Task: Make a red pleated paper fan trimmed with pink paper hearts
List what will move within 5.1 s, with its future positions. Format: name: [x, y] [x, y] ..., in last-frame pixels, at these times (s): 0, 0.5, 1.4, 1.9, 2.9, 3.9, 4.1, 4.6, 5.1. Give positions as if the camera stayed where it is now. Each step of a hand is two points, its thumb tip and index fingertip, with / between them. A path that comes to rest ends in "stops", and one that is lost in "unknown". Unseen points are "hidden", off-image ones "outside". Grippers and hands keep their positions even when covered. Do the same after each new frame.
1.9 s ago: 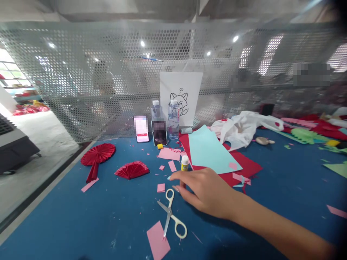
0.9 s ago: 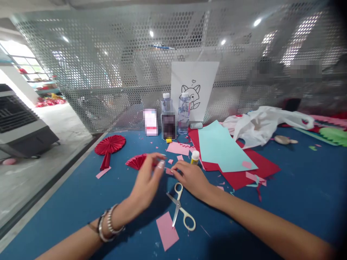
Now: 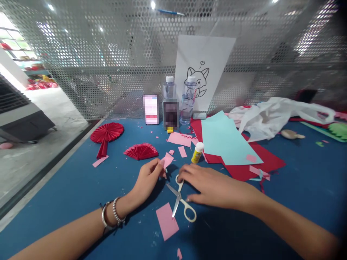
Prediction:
white-handled scissors: [179, 196] [180, 196] [175, 201] [178, 176] [177, 177] [178, 179] [178, 178] [179, 176] [183, 169]
small pink paper square: [168, 160] [168, 162] [161, 155] [161, 154] [161, 158] [169, 164] [168, 164] [168, 166] [155, 152]
left hand: [164, 161]/[163, 174] [165, 163]/[163, 177] [157, 156]/[156, 170] [157, 155]/[154, 168] [157, 158]/[155, 172] [166, 164]/[160, 177] [166, 164]/[160, 176] [167, 165]/[161, 177] [153, 155]/[160, 150]
right hand: [189, 194]/[181, 183] [192, 201]/[186, 203] [194, 197]/[186, 201] [174, 189]/[180, 187] [174, 189]/[184, 189] [176, 190]/[185, 189] [176, 188]/[185, 189] [176, 187]/[184, 189] [176, 175]/[176, 169]

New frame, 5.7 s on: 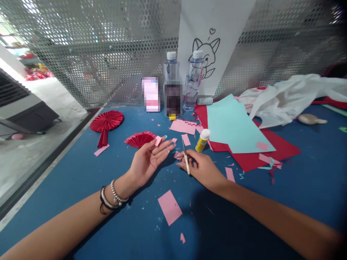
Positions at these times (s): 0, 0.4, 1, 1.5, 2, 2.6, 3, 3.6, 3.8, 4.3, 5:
white-handled scissors: [186, 158] [186, 159] [186, 160] [186, 156] [193, 181] stops
small pink paper square: [158, 141] [159, 141] [160, 142] [159, 141] [165, 145] [176, 158] [177, 157] [177, 157] [177, 157] [177, 157] [175, 154]
left hand: [156, 143]/[165, 139] [157, 143]/[166, 139] [158, 143]/[167, 140] [157, 142]/[166, 138] [163, 145]/[173, 144] [172, 158]/[183, 164] [173, 159]/[183, 163] [172, 158]/[183, 160] [173, 158]/[183, 160] [174, 158]/[184, 160] [171, 155]/[183, 157]
right hand: [179, 165]/[180, 161] [178, 166]/[180, 163] [178, 167]/[180, 165] [189, 164]/[183, 149] [188, 165]/[182, 162] [188, 156]/[192, 169] [188, 155]/[190, 168] [189, 154]/[192, 167] [189, 155]/[193, 167] [187, 156]/[193, 169] [189, 154]/[190, 166]

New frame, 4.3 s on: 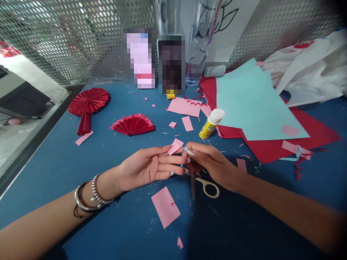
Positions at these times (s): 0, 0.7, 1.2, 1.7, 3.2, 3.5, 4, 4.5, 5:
right hand: [188, 148]/[195, 166] [190, 146]/[192, 162] [190, 147]/[185, 158] [192, 147]/[190, 160] [181, 154]/[182, 158] [181, 151]/[182, 155] [180, 150]/[180, 153] [180, 147]/[179, 149] [180, 146]/[180, 140]

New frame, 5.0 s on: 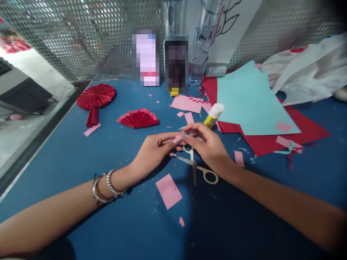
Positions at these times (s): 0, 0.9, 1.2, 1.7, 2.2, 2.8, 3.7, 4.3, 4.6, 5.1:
small pink paper square: [179, 137] [178, 137] [179, 138] [180, 138] [179, 138] [179, 145] [180, 144] stops
left hand: [182, 139]/[186, 135] [180, 142]/[180, 142] [178, 144]/[178, 143] [182, 142]/[180, 149] [181, 142]/[180, 147] [179, 138]/[176, 147] [180, 147]/[186, 148] [181, 151]/[181, 138] [180, 146]/[182, 142] [179, 144]/[180, 142]
right hand: [183, 136]/[183, 131] [184, 135]/[180, 138] [182, 138]/[181, 139] [184, 135]/[184, 142] [183, 137]/[183, 141] [183, 151]/[180, 152] [183, 142]/[183, 148] [184, 140]/[182, 145] [185, 139]/[183, 145] [183, 141]/[182, 145]

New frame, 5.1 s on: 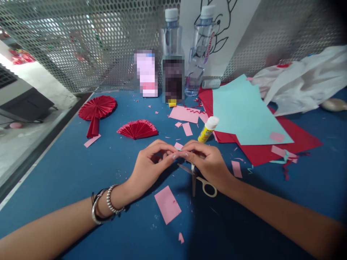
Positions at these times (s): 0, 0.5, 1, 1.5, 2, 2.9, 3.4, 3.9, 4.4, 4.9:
left hand: [178, 156]/[178, 154] [177, 156]/[183, 152] [177, 153]/[181, 154] [178, 151]/[181, 157] [176, 155]/[173, 164] [177, 153]/[179, 157] [178, 155]/[182, 155] [179, 158]/[184, 159] [182, 160]/[183, 154] [179, 154]/[181, 156]
right hand: [181, 153]/[180, 157] [182, 152]/[179, 156] [178, 156]/[178, 158] [181, 152]/[181, 160] [181, 163]/[178, 161] [187, 155]/[185, 158] [185, 156]/[184, 157] [182, 154]/[183, 153] [182, 151]/[181, 155] [182, 148]/[180, 156]

